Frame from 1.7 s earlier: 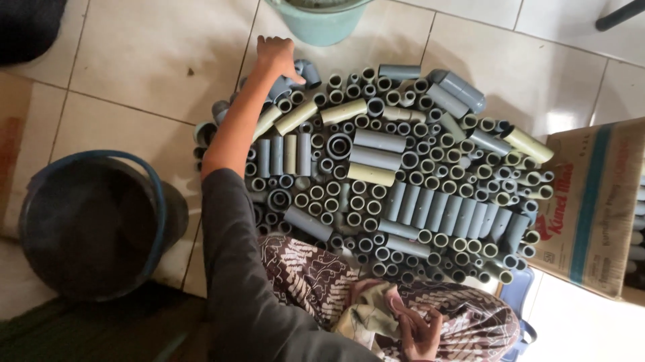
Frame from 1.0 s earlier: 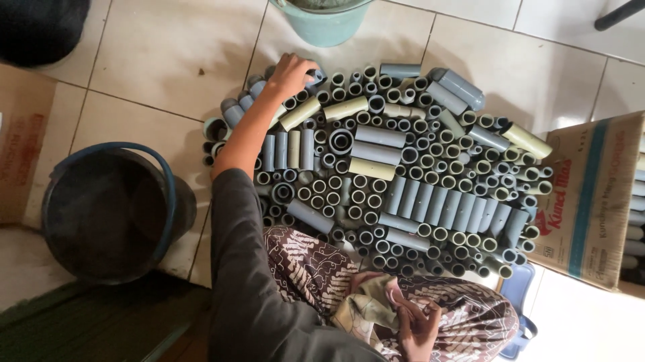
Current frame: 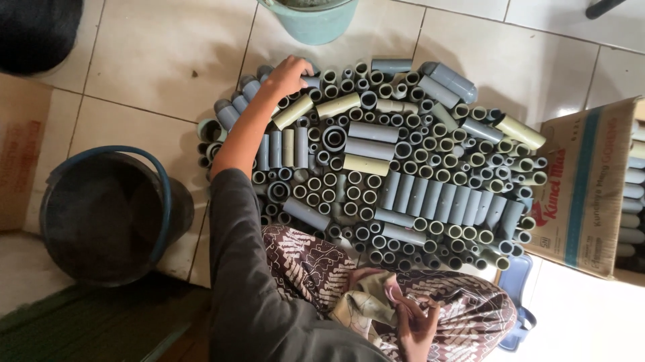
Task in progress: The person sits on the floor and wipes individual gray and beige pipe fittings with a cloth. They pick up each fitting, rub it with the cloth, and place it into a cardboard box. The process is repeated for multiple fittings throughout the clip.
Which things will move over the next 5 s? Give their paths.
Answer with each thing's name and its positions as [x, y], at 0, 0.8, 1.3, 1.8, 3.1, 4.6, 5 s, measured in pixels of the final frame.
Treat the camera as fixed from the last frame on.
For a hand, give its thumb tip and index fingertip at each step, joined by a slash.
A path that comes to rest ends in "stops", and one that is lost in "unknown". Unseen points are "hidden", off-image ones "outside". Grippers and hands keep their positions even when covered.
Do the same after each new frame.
gray elbow pipe fitting: hidden [309, 66] [311, 63] [297, 59] [298, 62] [293, 70] [293, 70]
pink and beige cloth: [369, 301] [370, 298] [374, 293] [376, 293] [376, 294] [429, 348] [455, 338]
left hand: [304, 85]/[312, 74] [303, 74]/[309, 77] [303, 69]/[317, 53] [293, 72]/[299, 51] [287, 66]/[285, 68] [475, 230]/[516, 231] outside
right hand: [398, 306]/[417, 303] [399, 305]/[416, 298] [398, 297]/[414, 294] [398, 297]/[414, 292] [400, 297]/[416, 292] [508, 326]/[511, 329] [520, 319]/[518, 316]

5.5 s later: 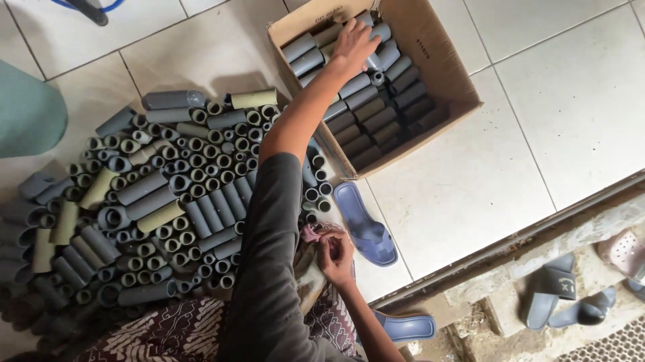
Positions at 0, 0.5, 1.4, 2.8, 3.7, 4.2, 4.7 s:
gray elbow pipe fitting: [375, 40] [377, 50] outside outside outside outside outside
pink and beige cloth: [312, 261] [294, 289] outside outside outside outside outside
left hand: [363, 66]/[371, 41] [381, 48]/[370, 11] outside/[183, 346] outside outside outside outside
right hand: [324, 238]/[322, 235] [322, 241]/[322, 239] outside outside outside outside outside

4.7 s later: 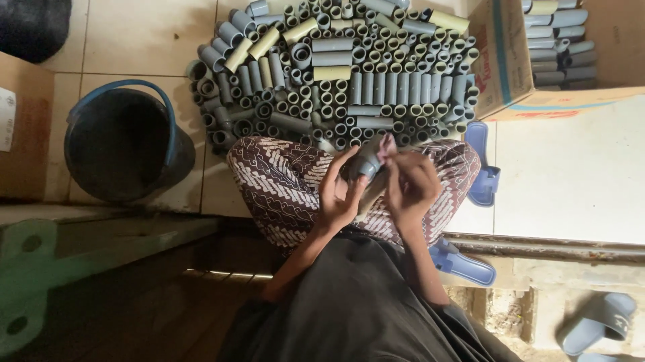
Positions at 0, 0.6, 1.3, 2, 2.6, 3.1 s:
gray elbow pipe fitting: [365, 164] [354, 176] [347, 182] [360, 149] [351, 152] [347, 152]
pink and beige cloth: [378, 176] [375, 182] [359, 206] [361, 196] [351, 197] [349, 199]
left hand: [367, 177]/[356, 147] [356, 189]/[348, 162] [358, 175]/[350, 161] [361, 169]/[339, 140] [343, 164]/[327, 136] [353, 166]/[337, 139]
right hand: [387, 158]/[386, 159] [381, 160]/[382, 157] [365, 177]/[351, 175] [366, 176]/[358, 187] [355, 182]/[354, 175] [349, 171]/[350, 163]

